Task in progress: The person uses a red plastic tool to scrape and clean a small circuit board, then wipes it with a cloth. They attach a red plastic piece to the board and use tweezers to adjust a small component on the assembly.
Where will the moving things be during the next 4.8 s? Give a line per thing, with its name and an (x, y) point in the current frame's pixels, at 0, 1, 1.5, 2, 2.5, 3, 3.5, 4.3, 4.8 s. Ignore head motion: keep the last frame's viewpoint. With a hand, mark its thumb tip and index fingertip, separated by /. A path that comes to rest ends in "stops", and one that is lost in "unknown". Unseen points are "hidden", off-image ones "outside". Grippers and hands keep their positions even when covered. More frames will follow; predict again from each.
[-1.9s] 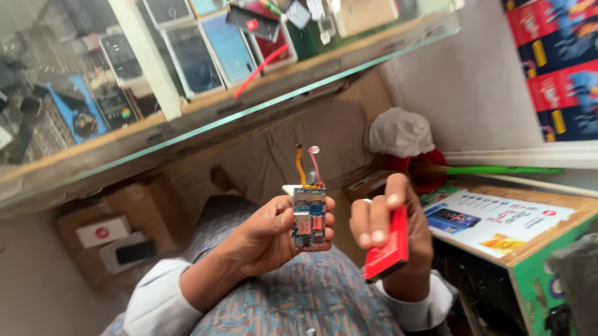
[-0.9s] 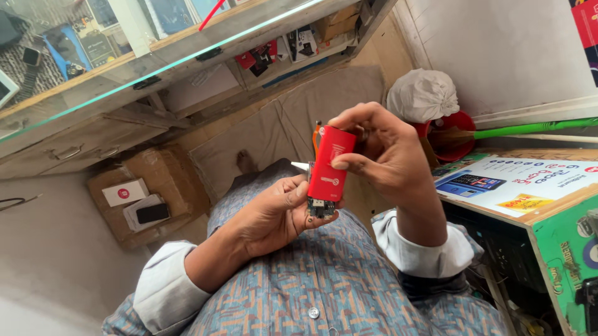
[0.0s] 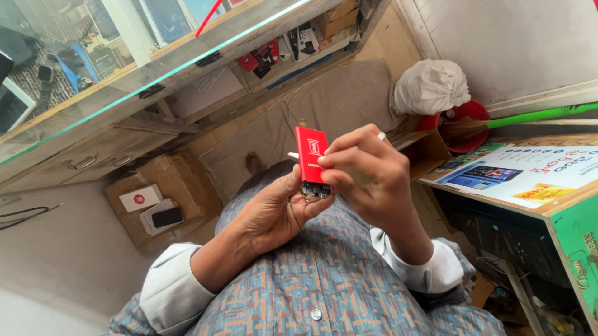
phone circuit board with screen: (316, 189) (300, 192) (296, 181) (291, 178) (282, 169) (255, 161) (251, 159) (264, 165) (270, 167)
red phone battery: (313, 155) (294, 161) (289, 159) (277, 175) (269, 166) (242, 165) (241, 171) (281, 170) (284, 174)
left hand: (296, 166)/(324, 165) (278, 172)/(305, 174) (273, 162)/(303, 171) (266, 186)/(268, 169) (275, 173)/(278, 163) (247, 159)/(250, 149) (239, 156)/(244, 148) (252, 157)/(263, 151) (259, 158)/(270, 153)
right hand: (317, 181)/(325, 157) (301, 187)/(303, 170) (296, 186)/(298, 165) (297, 181)/(298, 169) (286, 172)/(288, 165) (263, 153)/(263, 146) (259, 148)/(263, 147) (289, 155)/(283, 149) (287, 164)/(290, 152)

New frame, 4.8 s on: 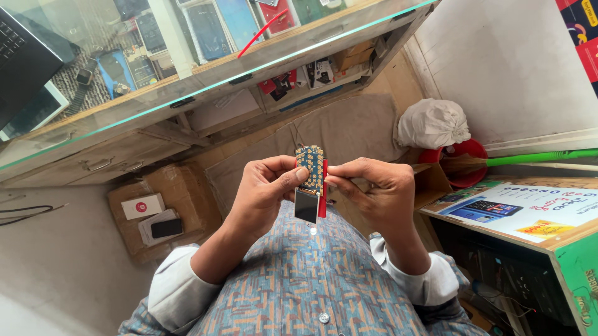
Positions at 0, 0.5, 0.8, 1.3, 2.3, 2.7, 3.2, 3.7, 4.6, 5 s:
phone circuit board with screen: (309, 181) (314, 180) (324, 185) (348, 207) (391, 265) (457, 300) (379, 242) (264, 182) (225, 67) (235, 61)
red phone battery: (323, 189) (328, 187) (310, 180) (335, 196) (383, 254) (451, 285) (369, 232) (251, 177) (237, 59) (247, 56)
metal tweezers: hidden hidden hidden hidden hidden (398, 18) hidden hidden outside outside
left hand: (302, 171)/(309, 168) (307, 172)/(313, 166) (320, 181)/(322, 172) (344, 206)/(346, 194) (384, 264)/(386, 252) (455, 296)/(455, 283) (375, 238)/(375, 228) (259, 178)/(260, 172) (209, 61)/(212, 60) (221, 54)/(218, 52)
right hand: (329, 179)/(332, 168) (336, 174)/(335, 164) (339, 182)/(337, 168) (358, 204)/(360, 196) (411, 300)/(414, 289) (464, 330)/(466, 320) (414, 233)/(421, 220) (329, 154)/(332, 147) outside outside

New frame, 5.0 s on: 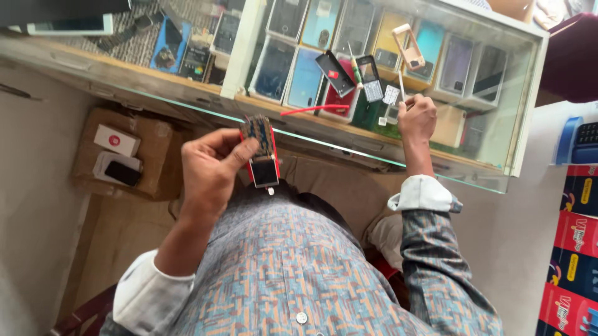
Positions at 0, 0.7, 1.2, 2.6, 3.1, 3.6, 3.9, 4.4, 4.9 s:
phone circuit board with screen: (263, 152) (279, 158) (283, 165) (211, 186) (170, 228) (180, 213) (204, 195) (232, 137) (203, 140)
red phone battery: (275, 155) (292, 160) (295, 167) (193, 181) (171, 210) (185, 197) (209, 180) (234, 128) (211, 131)
metal tweezers: (402, 90) (413, 94) (402, 98) (54, 185) (17, 213) (36, 209) (114, 182) (188, 127) (145, 138)
left hand: (254, 142)/(255, 133) (274, 149)/(277, 141) (279, 156)/(280, 148) (202, 180)/(207, 171) (160, 219)/(166, 213) (177, 206)/(183, 200) (198, 187)/(204, 179) (223, 163)/(225, 156) (208, 153)/(205, 140)
right hand: (400, 100)/(408, 101) (403, 103)/(405, 96) (399, 116)/(404, 100) (226, 173)/(230, 166) (191, 214)/(198, 210) (198, 208)/(204, 204) (223, 189)/(228, 188) (245, 143)/(250, 150) (224, 147)/(231, 156)

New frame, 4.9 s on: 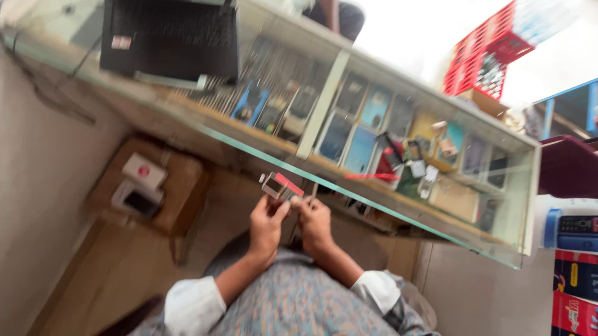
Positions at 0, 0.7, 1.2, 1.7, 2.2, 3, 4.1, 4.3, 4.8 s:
phone circuit board with screen: (280, 191) (279, 179) (288, 192) (327, 213) (334, 220) (327, 226) (328, 221) (326, 220) (326, 226)
red phone battery: (289, 184) (287, 171) (300, 185) (343, 204) (350, 209) (342, 215) (344, 209) (342, 208) (342, 214)
metal tweezers: (313, 195) (309, 193) (329, 215) (399, 247) (395, 261) (390, 267) (393, 246) (391, 243) (391, 249)
left hand: (286, 203)/(283, 192) (278, 191)/(273, 171) (290, 205)/(285, 178) (324, 226)/(322, 194) (331, 235)/(330, 203) (324, 242)/(321, 207) (325, 234)/(325, 203) (324, 234)/(322, 204) (322, 239)/(322, 207)
right hand: (296, 200)/(301, 209) (291, 195)/(291, 200) (347, 206)/(340, 212) (414, 254)/(386, 232) (371, 252)/(374, 241) (363, 250)/(365, 245) (366, 238)/(364, 229) stops

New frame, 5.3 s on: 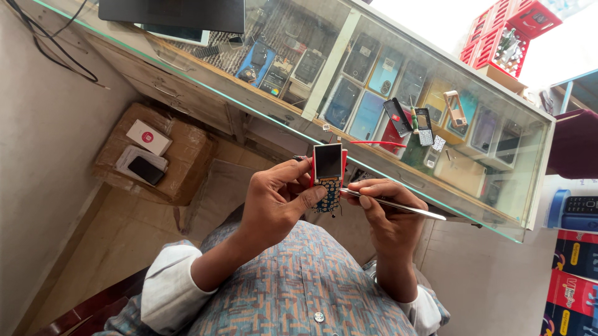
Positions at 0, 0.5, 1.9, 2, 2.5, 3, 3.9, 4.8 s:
phone circuit board with screen: (327, 177) (332, 173) (323, 168) stops
red phone battery: (344, 165) (348, 162) (339, 155) (339, 155) (338, 152) (337, 152) (338, 157) (337, 158)
metal tweezers: (393, 204) (396, 201) (389, 190) (389, 190) (388, 187) (387, 186) (390, 192) (386, 205)
left hand: (324, 192)/(324, 160) (327, 187)/(329, 155) (319, 180)/(319, 151) (319, 180)/(319, 150) (319, 177)/(318, 146) (319, 178)/(317, 146) (320, 182)/(319, 153) (318, 183)/(317, 153)
right hand: (365, 195)/(363, 189) (369, 191)/(367, 185) (361, 183)/(359, 177) (361, 182)/(360, 176) (359, 180)/(359, 175) (358, 179)/(359, 175) (362, 184)/(361, 178) (356, 194)/(360, 189)

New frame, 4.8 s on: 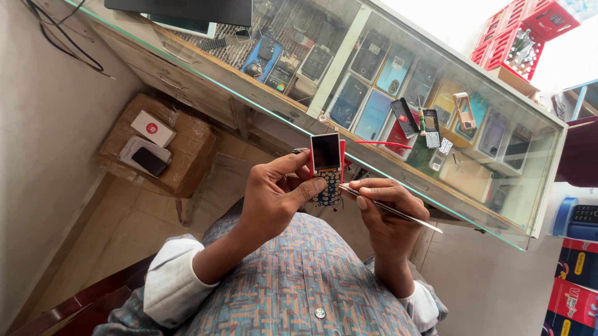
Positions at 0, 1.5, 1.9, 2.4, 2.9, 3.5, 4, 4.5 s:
phone circuit board with screen: (326, 169) (321, 169) (323, 168) (321, 168) (321, 168) (321, 168) (326, 174) (335, 183)
red phone battery: (342, 159) (338, 158) (339, 158) (337, 157) (336, 158) (336, 158) (345, 165) (353, 170)
metal tweezers: (391, 209) (386, 212) (388, 210) (386, 208) (387, 209) (386, 209) (402, 215) (434, 212)
left hand: (321, 183)/(321, 152) (317, 183)/(318, 151) (318, 183)/(318, 151) (317, 182)/(316, 151) (317, 183)/(315, 149) (315, 182)/(315, 150) (321, 189)/(323, 157) (326, 197)/(331, 160)
right hand: (360, 196)/(364, 192) (356, 196)/(360, 192) (358, 195)/(361, 191) (355, 193)/(359, 189) (356, 193)/(358, 189) (355, 193)/(358, 189) (383, 202)/(384, 194) (443, 206)/(400, 201)

